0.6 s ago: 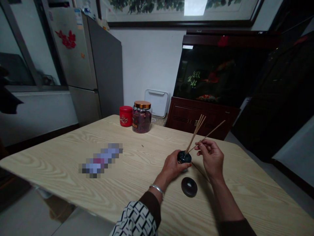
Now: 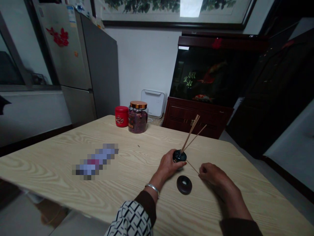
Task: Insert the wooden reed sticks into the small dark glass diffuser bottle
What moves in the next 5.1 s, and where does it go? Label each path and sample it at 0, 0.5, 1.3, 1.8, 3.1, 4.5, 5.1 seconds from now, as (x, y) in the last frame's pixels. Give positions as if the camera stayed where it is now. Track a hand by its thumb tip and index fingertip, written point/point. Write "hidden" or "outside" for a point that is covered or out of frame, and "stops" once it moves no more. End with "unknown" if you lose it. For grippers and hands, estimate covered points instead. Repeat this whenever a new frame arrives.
small dark glass diffuser bottle: (180, 158) (180, 158) (180, 158) (180, 158) hidden (185, 148) (185, 148)
wooden reed stick: (200, 174) (202, 161) (214, 133) (192, 134) hidden hidden hidden
left hand: (186, 164)/(181, 153) (186, 164)/(181, 153) (186, 164)/(181, 154) (185, 164)/(181, 154) (172, 159)/(174, 153) (173, 157)/(171, 120) (179, 145)/(177, 140)
right hand: (203, 175)/(203, 176) (204, 164)/(205, 167) (201, 141)/(203, 140) (185, 147)/(185, 149) unknown

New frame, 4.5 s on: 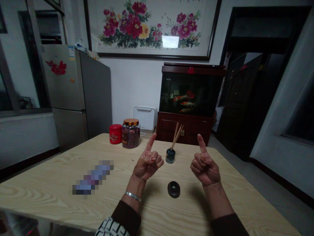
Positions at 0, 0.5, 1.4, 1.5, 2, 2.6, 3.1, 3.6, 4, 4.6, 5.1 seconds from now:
small dark glass diffuser bottle: (170, 156) (170, 156) (169, 164) stops
round dark bottle cap: (174, 189) (174, 189) (174, 189) (174, 189) (174, 189) (174, 186) (170, 155) (171, 157) stops
bunch of wooden reed sticks: (177, 135) (177, 135) (175, 140) (175, 141) (189, 169) (181, 171) stops
left hand: (156, 160)/(155, 135) (165, 154)/(165, 150) (173, 172)/(171, 161) stops
right hand: (201, 159)/(198, 136) (181, 152)/(180, 148) unknown

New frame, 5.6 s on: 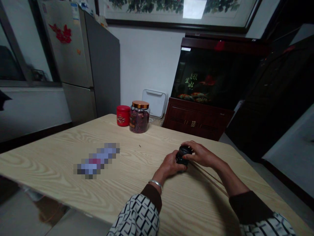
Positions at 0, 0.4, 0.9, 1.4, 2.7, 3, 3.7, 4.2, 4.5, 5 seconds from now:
round dark bottle cap: (185, 150) (185, 148) (184, 146) (190, 148) (190, 148) (185, 145) (182, 148) (182, 147) (196, 151) (190, 180)
left hand: (186, 169)/(183, 156) (185, 168)/(181, 150) (169, 151)/(169, 150) (188, 157)/(183, 167) (172, 137)/(175, 164) (187, 159)/(180, 148) (186, 161)/(182, 153) stops
right hand: (185, 155)/(181, 147) (184, 153)/(181, 144) (182, 148)/(183, 139) (213, 159)/(209, 175) (233, 148)/(223, 172) (182, 144)/(188, 142) (178, 148)/(181, 140) (180, 152)/(183, 146) (192, 155)/(197, 147) (209, 169)/(210, 170)

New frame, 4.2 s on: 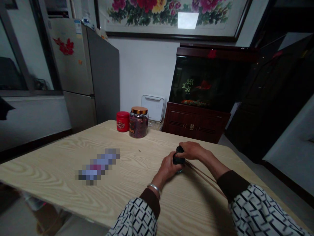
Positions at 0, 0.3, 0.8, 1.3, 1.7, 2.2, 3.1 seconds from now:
round dark bottle cap: (180, 150) (192, 153) (188, 182) stops
wooden reed stick: hidden hidden hidden (210, 166) (202, 133) (191, 137) (188, 136)
right hand: (178, 155)/(181, 149) (189, 158)/(194, 149) (207, 170)/(207, 172) (214, 167)/(213, 169) (198, 139)/(198, 140) (187, 146)/(188, 147) (199, 172)/(199, 171)

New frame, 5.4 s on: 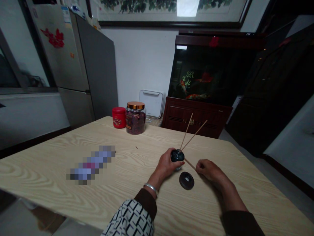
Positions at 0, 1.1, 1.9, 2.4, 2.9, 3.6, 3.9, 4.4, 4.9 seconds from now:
wooden reed stick: (199, 171) (215, 136) (190, 137) stops
wooden reed stick: hidden hidden hidden (199, 175) (222, 146) (214, 136) (196, 136) stops
right hand: (199, 169)/(198, 171) (216, 136)/(219, 134) (195, 152)/(196, 154) (199, 175)/(200, 175) (222, 146)/(222, 145) (206, 139)/(208, 141) (188, 143)/(189, 145) (202, 176)/(201, 175) unknown

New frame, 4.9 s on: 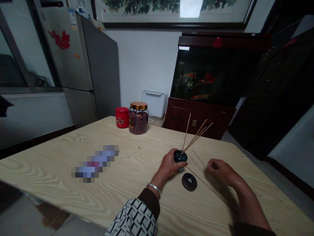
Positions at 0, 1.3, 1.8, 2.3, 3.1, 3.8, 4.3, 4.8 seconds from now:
wooden reed stick: (187, 132) (187, 132) (187, 132) (187, 132) (187, 132) (187, 132) (180, 131) (182, 128)
wooden reed stick: (210, 188) (210, 188) (202, 181) (205, 168) (214, 135) (192, 136) hidden hidden
left hand: (187, 164)/(180, 152) (186, 164)/(180, 151) (186, 164)/(180, 151) (186, 164)/(180, 151) (187, 164)/(179, 151) (186, 164)/(180, 152) (183, 168)/(179, 149) (173, 158)/(173, 151)

